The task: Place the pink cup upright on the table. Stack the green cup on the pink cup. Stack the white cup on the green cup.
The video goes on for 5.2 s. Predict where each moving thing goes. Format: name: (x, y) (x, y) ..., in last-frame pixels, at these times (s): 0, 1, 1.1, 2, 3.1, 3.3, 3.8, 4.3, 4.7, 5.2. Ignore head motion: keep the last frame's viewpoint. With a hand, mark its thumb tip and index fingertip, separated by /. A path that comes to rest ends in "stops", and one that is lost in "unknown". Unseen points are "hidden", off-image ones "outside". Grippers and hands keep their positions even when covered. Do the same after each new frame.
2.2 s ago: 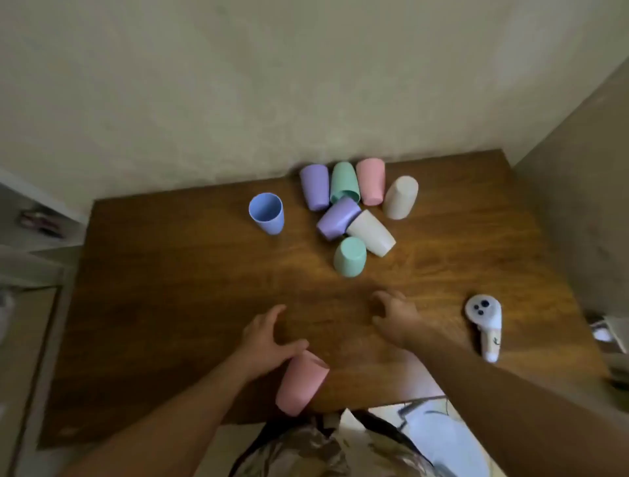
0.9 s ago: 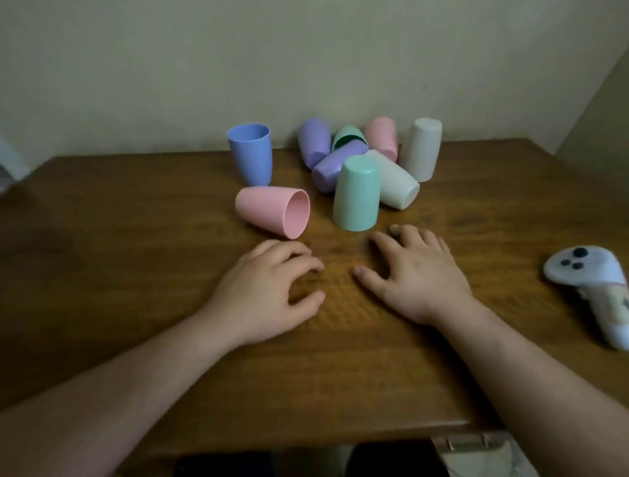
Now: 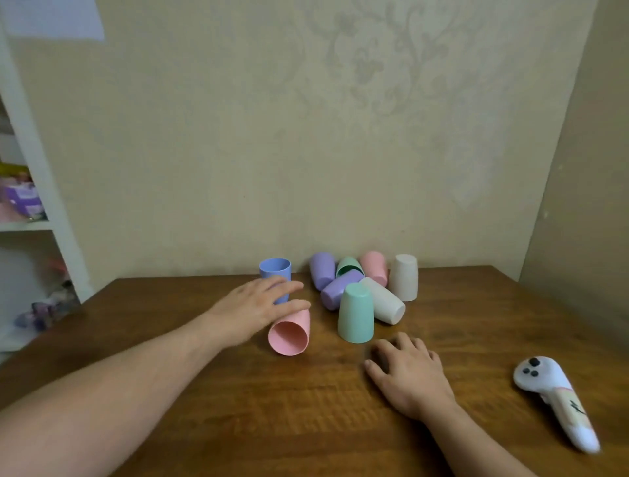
pink plastic cup: (290, 331) (282, 315) (282, 314) (282, 314) (282, 314) (283, 313) (277, 317) (284, 319) (289, 320) (290, 320)
green plastic cup: (356, 313) (356, 313) (356, 313) (333, 305) (341, 281) (299, 254) (284, 286) (286, 289) stops
white plastic cup: (383, 301) (383, 301) (383, 301) (383, 301) (383, 301) (383, 301) (383, 301) (383, 301) (369, 294) (368, 305)
left hand: (251, 315)/(300, 300) (299, 335)/(273, 305) (300, 338)/(272, 305) (300, 334)/(274, 303) (301, 321)/(285, 294) (302, 319)/(285, 293) (301, 324)/(278, 284) (305, 321)/(283, 288) stops
right hand: (363, 356)/(368, 348) (364, 359)/(368, 345) (364, 360)/(369, 348) (334, 323)/(332, 284) (324, 290)/(345, 268) (285, 270)/(314, 219) (267, 306)/(286, 276) (279, 297)/(296, 265) (371, 302)/(379, 277) (359, 317)/(376, 279)

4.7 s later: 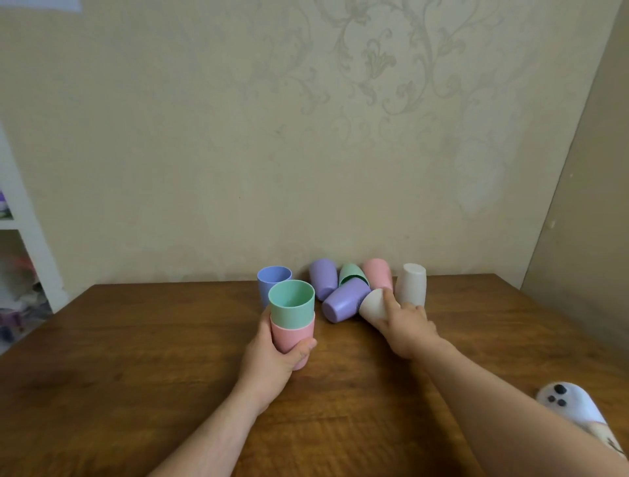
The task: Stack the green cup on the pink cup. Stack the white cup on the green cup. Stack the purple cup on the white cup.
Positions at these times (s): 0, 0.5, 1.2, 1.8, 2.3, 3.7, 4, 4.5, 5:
pink plastic cup: (293, 340) (294, 340) (304, 348) (305, 353) (305, 353) (306, 350) (306, 349) (312, 349) (313, 350)
green plastic cup: (292, 306) (292, 306) (298, 304) (299, 306) (297, 311) (303, 312) (314, 319) (321, 319) hidden
white plastic cup: (376, 308) (380, 322) (375, 323) (317, 249) (300, 281) (304, 284) (305, 281) (309, 281) (302, 296)
purple plastic cup: (345, 300) (345, 300) (345, 300) (345, 300) (345, 300) (360, 326) (362, 326) (352, 203) (315, 255)
left hand: (315, 342)/(284, 305) (313, 345)/(283, 305) (326, 313)/(298, 287) (325, 318)/(305, 293) (328, 317)/(307, 292) (327, 319)/(287, 281) (332, 294)/(303, 273) (335, 289)/(311, 270) (329, 298)/(316, 282)
right hand: (379, 317)/(387, 289) (369, 336)/(386, 293) (357, 342)/(386, 292) (305, 268)/(332, 225) (312, 313)/(314, 259) (338, 333)/(365, 286) (340, 333)/(365, 302) (327, 205)/(356, 182) (291, 278)/(306, 248)

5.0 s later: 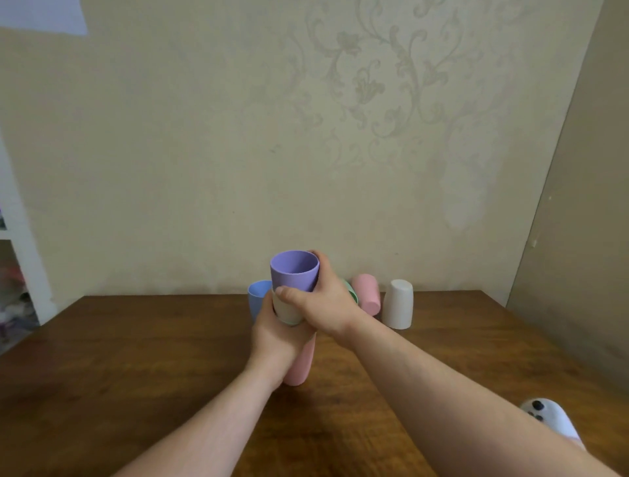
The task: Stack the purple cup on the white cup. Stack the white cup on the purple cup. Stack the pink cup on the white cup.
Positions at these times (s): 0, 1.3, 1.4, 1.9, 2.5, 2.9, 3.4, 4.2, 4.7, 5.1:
pink plastic cup: (299, 365) (325, 350) (323, 359) (323, 365) stops
green plastic cup: hidden (322, 313) (318, 321) (326, 344) (331, 333) stops
white plastic cup: (288, 311) (317, 300) (314, 305) (311, 311) (321, 314) (321, 306) (320, 298) (323, 294) (323, 301) (332, 308)
purple plastic cup: (295, 274) (336, 264) (333, 271) (334, 293) (339, 291) (323, 304) (337, 280) (338, 272) (342, 284) (348, 279)
white plastic cup: (398, 304) (386, 328) (382, 330) (382, 343) (359, 211) (315, 256) (323, 247) (326, 244) (326, 249) (328, 250)
pink plastic cup: (367, 294) (367, 294) (367, 294) (367, 294) (367, 294) (378, 306) (387, 315) (382, 331) (371, 338) (367, 346)
left hand: (316, 313)/(304, 297) (344, 308)/(319, 288) (342, 315)/(318, 292) (336, 314)/(291, 274) (342, 289)/(311, 256) (337, 298)/(318, 274) (344, 294)/(316, 263) (347, 290)/(318, 258) (347, 297)/(315, 265) (356, 272)/(315, 241)
right hand: (278, 293)/(294, 264) (376, 343)/(399, 329) (372, 340)/(395, 330) (363, 364)/(391, 331) (338, 224)/(371, 190) (296, 282)/(314, 246) (389, 319)/(386, 286) (376, 337)/(385, 313) (353, 342)/(382, 309) (346, 343)/(372, 315)

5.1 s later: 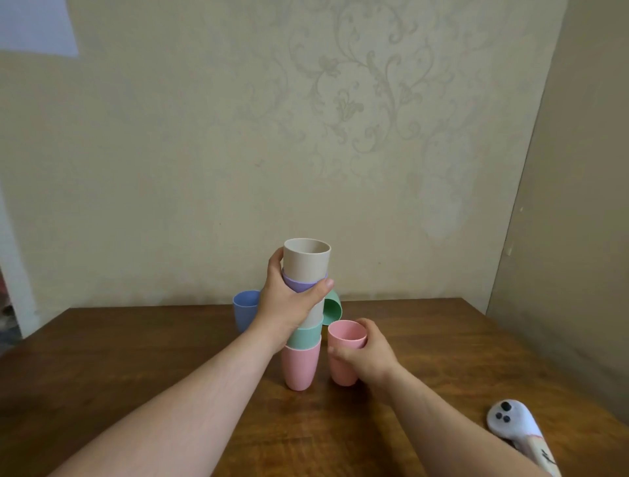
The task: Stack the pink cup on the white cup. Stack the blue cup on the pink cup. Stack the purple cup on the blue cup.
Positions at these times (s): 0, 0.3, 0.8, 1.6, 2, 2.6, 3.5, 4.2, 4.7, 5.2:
pink plastic cup: (301, 367) (301, 367) (301, 367) (299, 362) (314, 356) (312, 344) (313, 350) stops
green plastic cup: (305, 337) (305, 337) (305, 337) (298, 337) (315, 334) (314, 318) stops
white plastic cup: (312, 316) (311, 315) (311, 317) (301, 316) (317, 313) (315, 300) stops
purple plastic cup: (302, 287) (301, 288) (300, 290) (298, 291) (319, 290) (315, 278) stops
white plastic cup: (307, 261) (304, 261) (302, 265) (304, 264) (320, 265) (316, 254) stops
pink plastic cup: (346, 352) (368, 268) (310, 211) (305, 235) (323, 233) (318, 226) stops
blue plastic cup: (247, 310) (247, 310) (247, 310) (247, 310) (247, 310) (254, 310) (251, 354) (296, 179) (317, 201) (320, 203)
purple plastic cup: hidden hidden hidden (268, 305) (268, 305) (268, 305) (268, 305) (268, 305) (268, 305) (251, 320)
left hand: (333, 282)/(295, 252) (324, 279)/(300, 261) (323, 276)/(300, 263) (323, 374)/(301, 338) (331, 383)/(307, 348) (273, 323)/(236, 282) (271, 366)/(250, 331) (317, 184)/(292, 168) (338, 214)/(323, 200) (255, 287)/(255, 284)
right hand: (327, 350)/(353, 322) (347, 247)/(374, 240) (291, 198)/(322, 182) (281, 265)/(302, 242) (298, 363)/(313, 329) (292, 344)/(316, 312) (294, 294)/(313, 269) stops

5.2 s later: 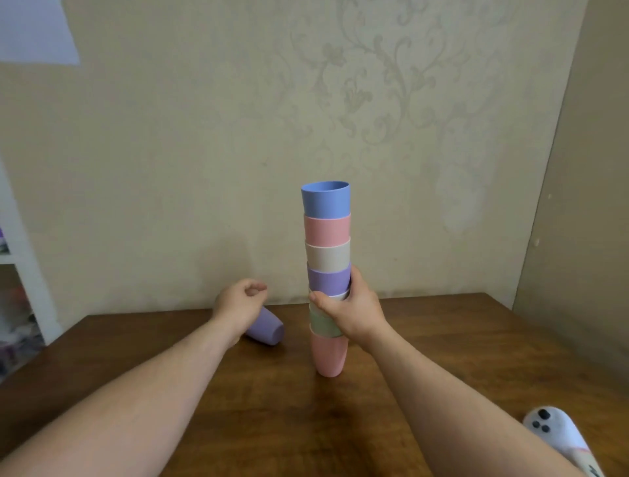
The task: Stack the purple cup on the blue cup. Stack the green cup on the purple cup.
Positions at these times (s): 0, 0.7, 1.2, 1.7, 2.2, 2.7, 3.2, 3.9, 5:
pink plastic cup: (329, 355) (329, 355) (329, 355) (329, 355) (329, 355) (329, 355) (302, 346) (313, 373) (313, 373)
green plastic cup: (325, 325) (326, 324) (325, 323) (326, 325) (325, 325) (325, 325) (300, 316) (311, 343) (311, 343)
white plastic cup: (327, 302) (328, 301) (327, 300) (328, 302) (329, 302) (329, 301) (303, 295) (307, 299) (317, 335)
purple plastic cup: (328, 281) (330, 280) (329, 279) (329, 281) (329, 281) (330, 281) (305, 277) (311, 280) (323, 314)
white plastic cup: (328, 258) (328, 258) (328, 258) (328, 258) (328, 258) (335, 258) (292, 250) (301, 257) (308, 278)
pink plastic cup: (327, 231) (327, 231) (327, 231) (327, 231) (327, 231) (328, 228) (292, 226) (307, 250) (307, 250)
blue plastic cup: (326, 201) (326, 201) (326, 201) (326, 201) (326, 201) (329, 200) (292, 199) (290, 207) (290, 207)
purple plastic cup: (263, 326) (268, 335) (265, 338) (271, 112) (339, 161) (333, 163) (293, 171) stops
green plastic cup: (347, 309) (347, 309) (347, 309) (347, 309) (347, 309) (347, 309) (347, 309) (343, 307) (290, 83)
left hand: (267, 290)/(267, 287) (278, 340)/(262, 303) (286, 347)/(253, 312) (291, 116)/(259, 112) (351, 177)/(328, 166) (356, 227)/(303, 197) (317, 258)/(292, 243) (320, 260)/(300, 247) (335, 288)/(308, 266)
right hand: (310, 295)/(328, 271) (310, 294)/(332, 273) (309, 297)/(331, 274) (310, 296)/(331, 274) (312, 296)/(330, 274) (309, 295)/(329, 268) (344, 309)/(357, 288) (352, 333)/(345, 300) (278, 84)/(324, 79)

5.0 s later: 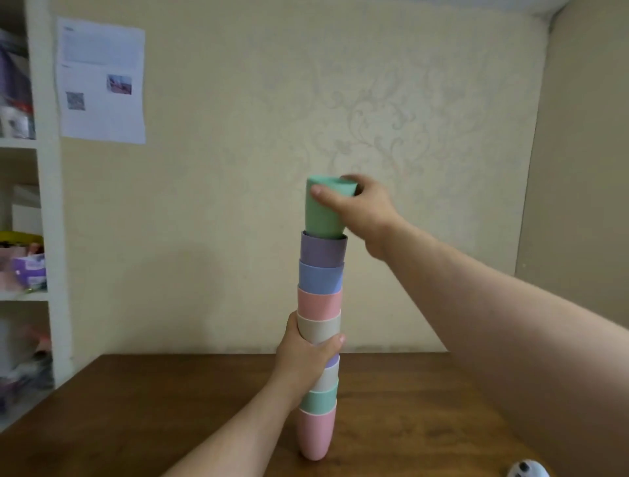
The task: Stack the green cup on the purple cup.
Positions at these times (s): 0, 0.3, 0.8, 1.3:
pink plastic cup: (316, 435) (316, 435) (313, 429) (311, 396)
green plastic cup: (318, 401) (318, 401) (310, 406) (314, 367)
white plastic cup: (325, 379) (325, 378) (317, 378) (317, 345)
purple plastic cup: (331, 360) (331, 360) (316, 354) (317, 326)
white plastic cup: (319, 329) (319, 329) (316, 330) (317, 306)
pink plastic cup: (319, 305) (319, 305) (317, 305) (318, 285)
blue plastic cup: (320, 278) (320, 278) (318, 280) (321, 263)
green plastic cup: (328, 207) (325, 220) (321, 220) (325, 213)
left hand: (342, 338)/(319, 318) (342, 335)/(316, 316) (332, 446)/(317, 399) (327, 406)/(312, 373)
right hand: (311, 189)/(340, 180) (307, 220)/(329, 207) (298, 393)/(313, 356) (303, 378)/(316, 360)

